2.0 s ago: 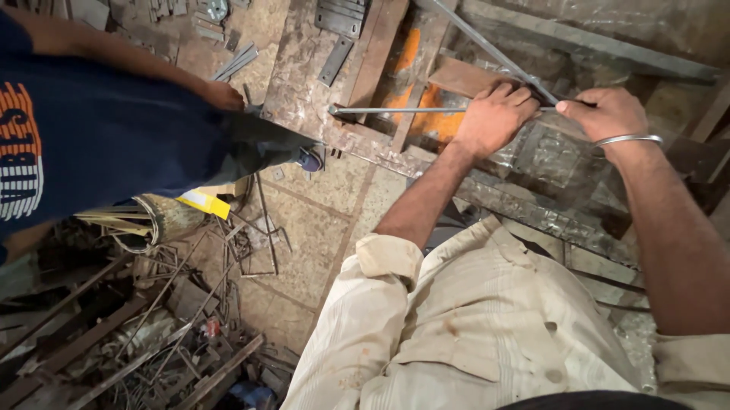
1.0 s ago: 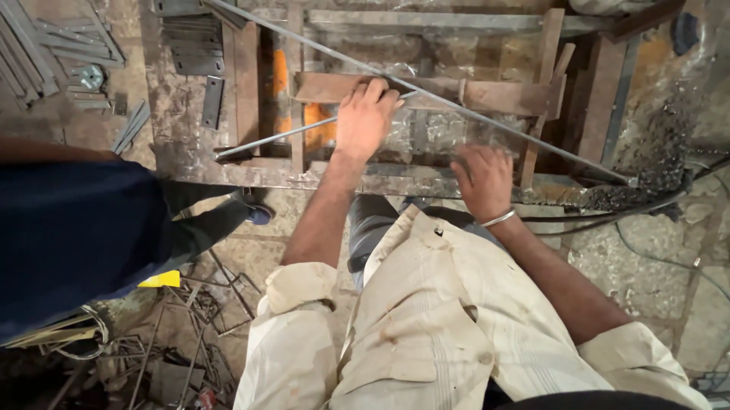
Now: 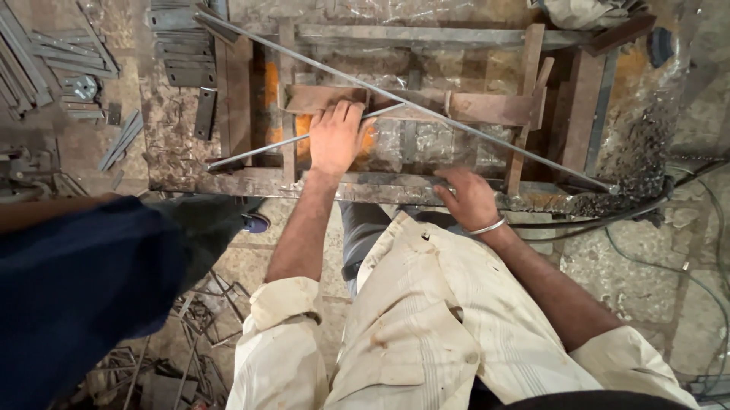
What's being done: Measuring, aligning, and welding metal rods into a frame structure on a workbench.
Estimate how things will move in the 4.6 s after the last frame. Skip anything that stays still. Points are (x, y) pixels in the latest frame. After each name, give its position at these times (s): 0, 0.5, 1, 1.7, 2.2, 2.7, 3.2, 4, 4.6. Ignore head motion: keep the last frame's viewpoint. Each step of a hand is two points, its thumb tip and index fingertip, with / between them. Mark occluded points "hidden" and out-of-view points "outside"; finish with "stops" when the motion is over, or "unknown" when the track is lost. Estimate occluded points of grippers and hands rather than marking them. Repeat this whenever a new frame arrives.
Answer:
long steel bar with end pins: (405, 102) (405, 102) (405, 102) (405, 102) (405, 102) (405, 102) (417, 109) stops
left hand: (373, 120)/(359, 107) (372, 122)/(358, 112) (371, 122)/(358, 115) (362, 124)/(347, 110) (375, 120)/(360, 108) (376, 125)/(363, 121) stops
right hand: (436, 189)/(437, 174) (435, 191)/(436, 176) (431, 194)/(432, 179) (434, 197)/(433, 183) (431, 199)/(432, 186) (434, 200)/(437, 188) (497, 153)/(502, 142) stops

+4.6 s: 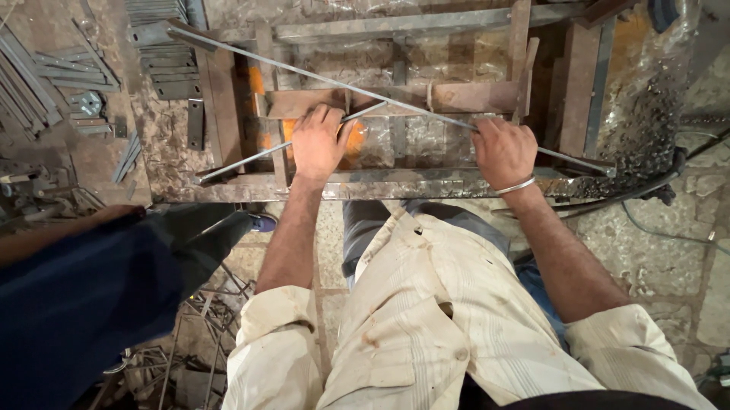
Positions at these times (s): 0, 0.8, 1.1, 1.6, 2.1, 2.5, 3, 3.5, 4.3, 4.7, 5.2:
short L-shaped steel bar: (292, 142) (329, 153) (312, 140) (199, 23) outside outside stops
long steel bar with end pins: (392, 101) (400, 93) (401, 98) (390, 97) (405, 106) (384, 84) (330, 73) outside (360, 50) (371, 68) (390, 62)
left hand: (353, 122)/(339, 116) (374, 154)/(351, 150) (341, 151)/(303, 149) outside outside outside (362, 123)/(329, 84) (283, 163)/(265, 152) (198, 174)/(185, 164) (212, 163)/(207, 165) (212, 162)/(207, 165)
right hand: (472, 135)/(476, 127) (454, 122)/(467, 121) (455, 125)/(473, 127) (461, 128)/(477, 124) (466, 124)/(485, 121) (401, 101)/(415, 73) (345, 84)/(366, 89) outside/(419, 16) (351, 71)/(370, 54) (356, 81)/(372, 66) (354, 94)/(377, 79)

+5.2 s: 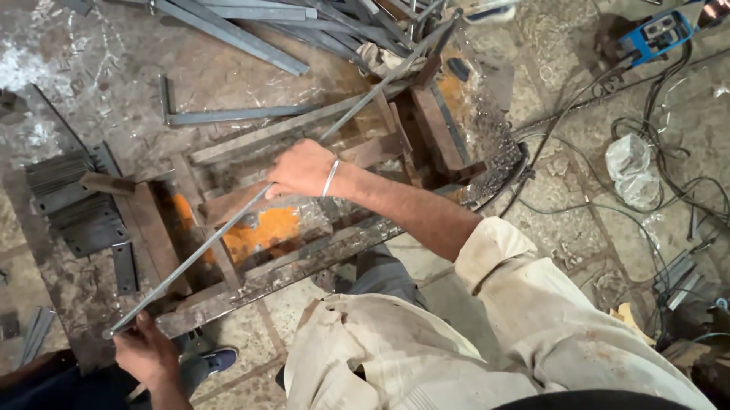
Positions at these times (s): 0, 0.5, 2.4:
right hand: (270, 198)/(285, 182) (276, 198)/(289, 183) (393, 82)/(407, 75)

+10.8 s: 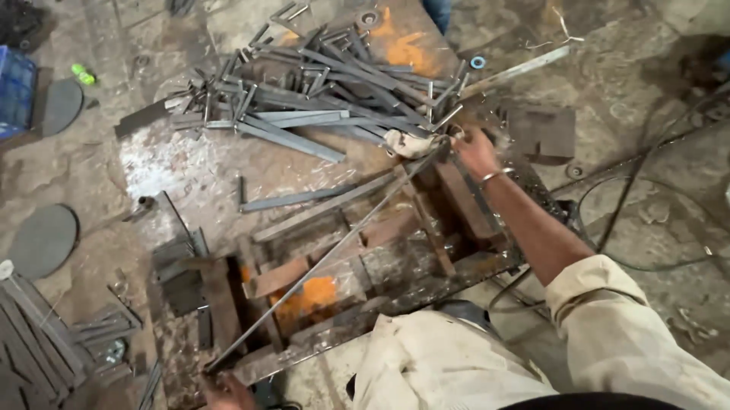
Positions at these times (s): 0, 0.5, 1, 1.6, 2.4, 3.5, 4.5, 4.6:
long steel bar with end pins: (333, 253) (345, 241) (322, 245) (322, 233) (323, 224) (348, 226) (364, 221) (374, 218)
right hand: (446, 139)/(454, 130) (431, 158)/(439, 145) (430, 154)/(442, 143) (421, 162)/(428, 142) (417, 158)/(427, 146) (404, 198)/(412, 190) (404, 208)/(409, 200) (401, 207)/(406, 199)

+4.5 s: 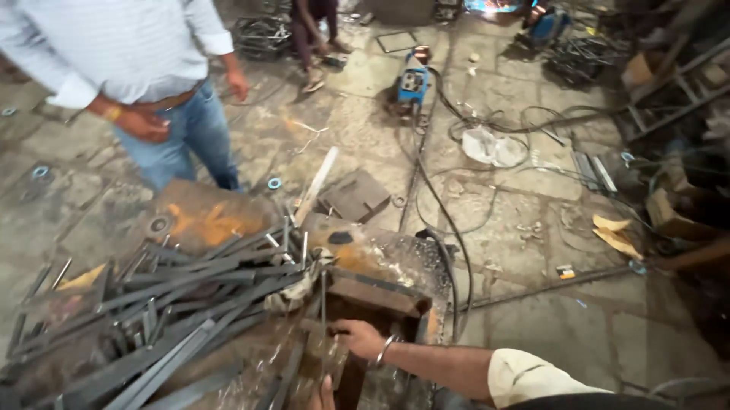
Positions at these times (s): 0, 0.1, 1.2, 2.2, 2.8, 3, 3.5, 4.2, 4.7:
short L-shaped steel bar: (196, 393) (196, 393) (196, 393) outside outside outside outside outside outside
long steel bar with end pins: (319, 385) (324, 371) outside outside stops
left hand: (335, 366)/(328, 362) (338, 359)/(333, 359) (310, 390)/(316, 391) outside outside outside outside outside (312, 401)/(321, 380)
right hand: (338, 335)/(334, 324) (336, 338)/(332, 326) (332, 353)/(326, 331) (353, 400)/(335, 375) (322, 409)/(305, 386) (338, 402)/(325, 385) (397, 398)/(386, 385) (379, 329)/(375, 320) (380, 312)/(375, 302)

